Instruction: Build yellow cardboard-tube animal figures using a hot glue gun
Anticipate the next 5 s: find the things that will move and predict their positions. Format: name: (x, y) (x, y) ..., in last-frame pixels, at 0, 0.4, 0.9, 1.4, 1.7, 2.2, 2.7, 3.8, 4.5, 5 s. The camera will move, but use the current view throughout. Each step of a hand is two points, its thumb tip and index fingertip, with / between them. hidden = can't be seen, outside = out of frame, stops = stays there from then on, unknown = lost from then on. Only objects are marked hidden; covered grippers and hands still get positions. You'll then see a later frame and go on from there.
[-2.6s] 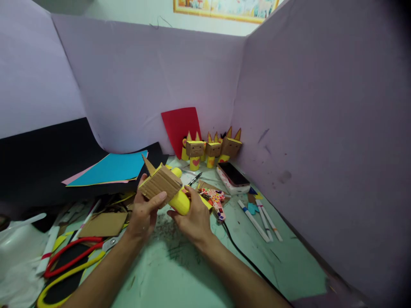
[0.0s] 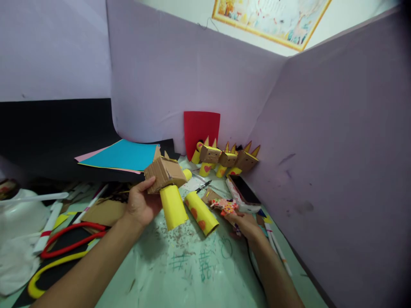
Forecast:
cardboard-headed animal figure with yellow tube body and pink heart: (168, 187) (171, 191) (177, 199) (178, 202) (178, 202) (178, 201) (178, 201) (173, 191) (178, 195) (182, 195)
floral-patterned hot glue gun: (226, 207) (225, 199) (207, 224) (206, 226) (210, 225) (213, 222) (213, 222) hidden (222, 202) (222, 202)
left hand: (157, 179)/(161, 170) (161, 182)/(168, 174) (168, 187)/(175, 180) (173, 190)/(179, 183) (172, 188)/(178, 183) (170, 187)/(176, 182) (168, 187)/(177, 182) (165, 182)/(166, 170) (169, 179)/(173, 172) (177, 189)/(176, 175)
right hand: (224, 211)/(230, 217) (217, 215)/(219, 226) (204, 234)/(202, 207) (213, 235)/(211, 202) (214, 238)/(213, 203) (216, 233)/(212, 202) (214, 232)/(209, 203) unknown

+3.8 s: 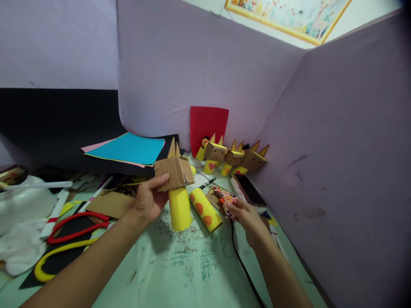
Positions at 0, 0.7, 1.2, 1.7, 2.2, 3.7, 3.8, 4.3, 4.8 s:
cardboard-headed animal figure with yellow tube body and pink heart: (177, 187) (182, 190) (186, 191) (186, 191) (186, 191) (187, 193) (187, 190) (207, 187) (203, 183)
left hand: (169, 176)/(170, 165) (174, 174)/(177, 167) (181, 184)/(180, 170) (183, 186)/(182, 172) (186, 188)/(184, 173) (188, 187)/(185, 171) (187, 185)/(185, 169) (202, 208)/(205, 205) (202, 203)/(198, 189)

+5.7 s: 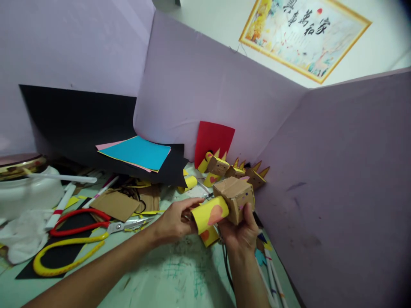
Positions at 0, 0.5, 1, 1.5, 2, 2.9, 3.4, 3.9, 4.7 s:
cardboard-headed animal figure with yellow tube body and pink heart: (223, 204) (213, 210) (210, 210) (209, 211) (200, 189) (191, 184) (194, 188) (201, 194) (201, 196)
floral-patterned hot glue gun: (223, 216) (223, 216) (223, 216) (223, 216) (223, 216) (243, 207) (227, 223) (221, 234) (218, 234)
left hand: (203, 228)/(207, 202) (201, 225)/(200, 222) (200, 227)/(194, 226) (201, 226)/(193, 226) (193, 207)/(191, 205) (186, 202)/(185, 201) (189, 207)/(185, 208) (195, 214)/(192, 213) (194, 216)/(194, 213)
right hand: (245, 201)/(240, 191) (233, 204)/(227, 196) (225, 207)/(222, 199) (224, 207)/(221, 198) (255, 202)/(240, 197) (238, 214)/(236, 219) (222, 238)/(219, 228) (217, 245)/(222, 220) (219, 250)/(223, 226)

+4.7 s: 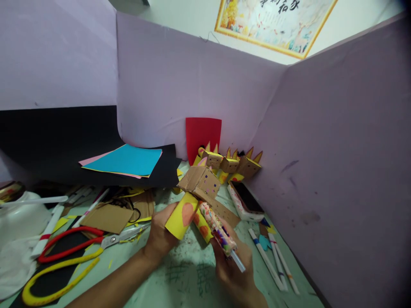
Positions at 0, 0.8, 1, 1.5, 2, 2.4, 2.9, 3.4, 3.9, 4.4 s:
cardboard-headed animal figure with yellow tube body and pink heart: (193, 194) (192, 193) (192, 192) (187, 188) (178, 185) (183, 187) (200, 203) (200, 210) stops
floral-patterned hot glue gun: (218, 229) (216, 229) (216, 228) (217, 227) (229, 198) (220, 208) hidden hidden hidden hidden
left hand: (187, 216)/(188, 213) (188, 216)/(187, 214) (186, 214)/(186, 214) (184, 210)/(179, 216) (177, 203)/(176, 205) (179, 207)/(177, 210) unknown
right hand: (217, 245)/(217, 221) (218, 241)/(217, 217) (217, 241)/(220, 216) (217, 241)/(217, 219) (221, 201)/(227, 206) (221, 211)/(228, 218) (218, 186)/(209, 184) (208, 200)/(213, 193) (207, 200)/(210, 193) (207, 199)/(208, 191)

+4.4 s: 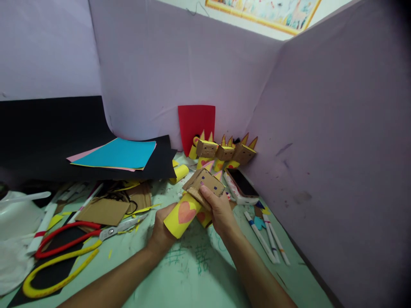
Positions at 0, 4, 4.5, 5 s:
cardboard-headed animal figure with yellow tube body and pink heart: (195, 197) (204, 193) (207, 193) (199, 196)
right hand: (201, 187)/(203, 179) (219, 181)/(216, 176) (222, 180)/(218, 175) (216, 180)/(211, 180)

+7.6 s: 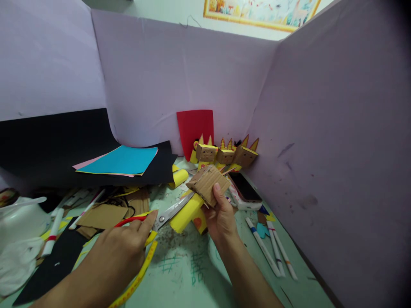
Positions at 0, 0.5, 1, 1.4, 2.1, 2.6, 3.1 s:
cardboard-headed animal figure with yellow tube body and pink heart: (200, 196) (202, 193) (199, 208) (199, 209) (167, 191) (158, 186) (162, 191)
scissors with red and yellow handles: (149, 233) (132, 227) (118, 222) (82, 234) stops
right hand: (215, 184)/(213, 184) (219, 182)/(215, 179) (215, 184)/(198, 183) (214, 186)/(197, 186) (196, 189)/(182, 197) (175, 209)/(180, 205) (178, 206)/(175, 209)

